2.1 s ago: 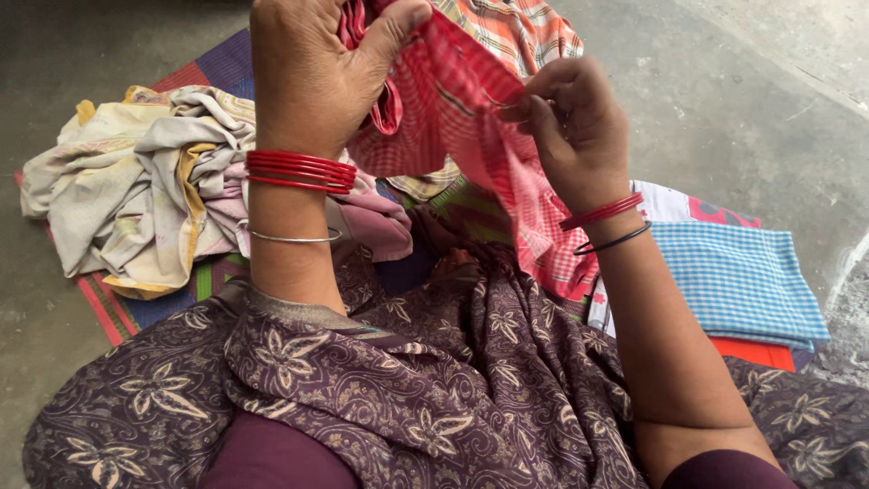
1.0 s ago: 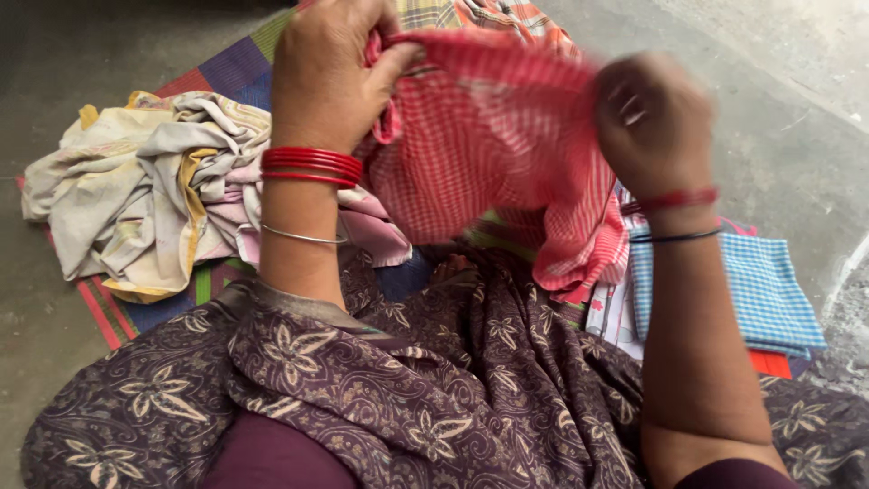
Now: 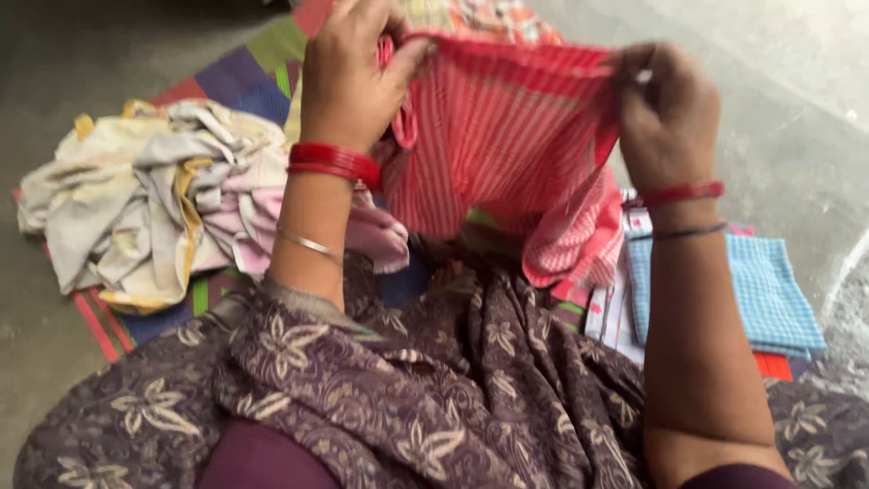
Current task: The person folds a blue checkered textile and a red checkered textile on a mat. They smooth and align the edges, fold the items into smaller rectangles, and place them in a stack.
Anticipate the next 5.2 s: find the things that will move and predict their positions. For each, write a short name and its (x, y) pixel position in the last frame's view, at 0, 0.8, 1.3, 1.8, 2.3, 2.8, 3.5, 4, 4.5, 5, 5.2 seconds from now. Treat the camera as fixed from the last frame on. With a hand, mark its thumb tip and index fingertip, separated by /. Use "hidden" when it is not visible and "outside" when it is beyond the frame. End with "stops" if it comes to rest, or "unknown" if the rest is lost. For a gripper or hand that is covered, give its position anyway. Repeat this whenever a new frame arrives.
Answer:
red checkered cloth: (502, 136) (511, 201) (514, 169) (518, 172) (519, 167) (517, 198) (477, 148) (423, 160) (439, 165) (424, 174) (426, 202)
left hand: (426, 40)/(400, 33) (540, 150)/(514, 96) (486, 108)/(468, 90) (480, 76)/(502, 40) (493, 77)/(519, 31) (545, 130)/(518, 119) (422, 4)/(415, 5) outside/(297, 25) outside/(284, 41) (420, 47)/(407, 46) (470, 89)/(461, 74)
right hand: (622, 84)/(609, 76) (544, 108)/(539, 98) (563, 109)/(558, 99) (565, 100)/(560, 91) (578, 92)/(574, 81) (551, 106)/(543, 97) (534, 138)/(529, 149) (496, 235)/(488, 225) (542, 163)/(546, 154) (459, 159)/(470, 138) (449, 151)/(463, 127)

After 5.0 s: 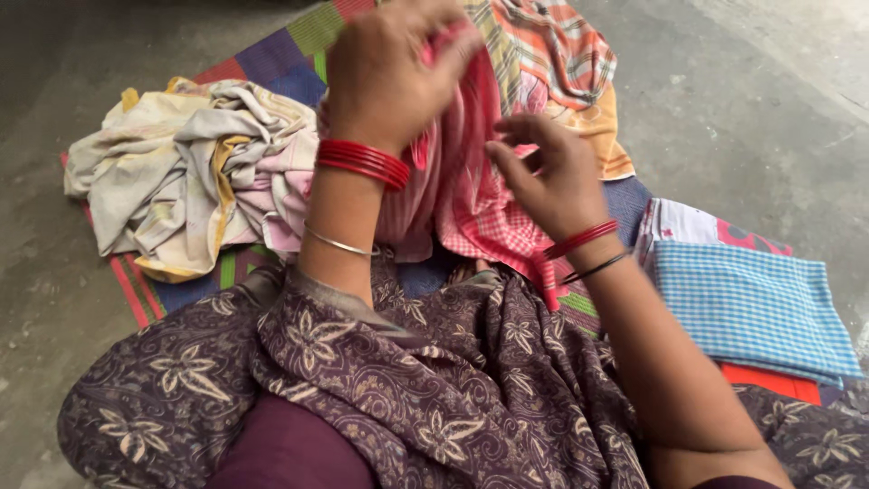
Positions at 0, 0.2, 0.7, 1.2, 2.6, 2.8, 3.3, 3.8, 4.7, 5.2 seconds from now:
red checkered cloth: (462, 160) (460, 189) (449, 155) (442, 152) (429, 141) (428, 142) (428, 148) (443, 145) (520, 196) (485, 158)
left hand: (469, 29)/(455, 27) (518, 75)/(509, 59) (466, 34)/(453, 23) (433, 43)/(429, 32) outside outside/(355, 7) outside/(380, 10) outside/(341, 17) (542, 105)/(540, 91) unknown
right hand: (494, 148)/(506, 127) (486, 139)/(501, 115) (495, 165)/(503, 154) (504, 160)/(501, 125) (481, 173)/(505, 137) (476, 175)/(465, 164) (454, 166)/(469, 157) (537, 117)/(544, 110) (560, 98)/(559, 86) (556, 157)/(541, 147)

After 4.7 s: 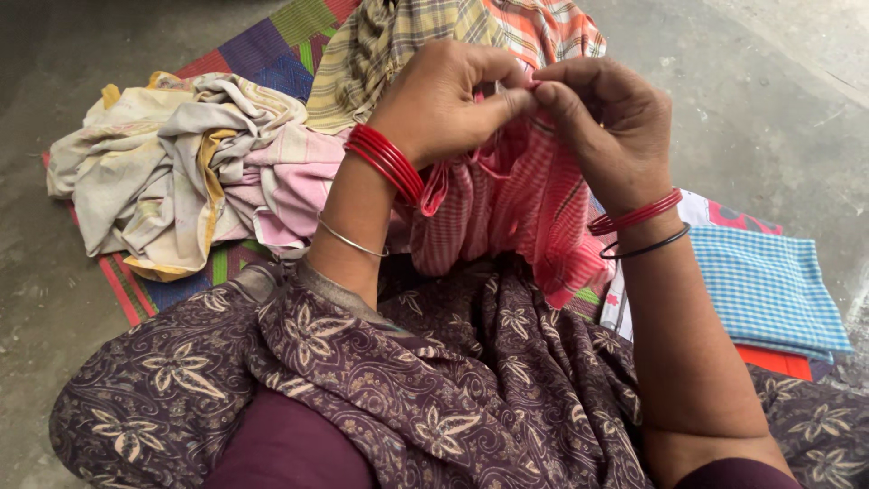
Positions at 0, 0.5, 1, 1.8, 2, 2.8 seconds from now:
red checkered cloth: (509, 190) (474, 153) (435, 152) (436, 135) (475, 122) (528, 143)
right hand: (546, 91)/(545, 79) (544, 151)/(530, 141) (438, 181)/(454, 165) (446, 164)/(457, 157) (567, 91)/(571, 86) (637, 46)/(637, 43)

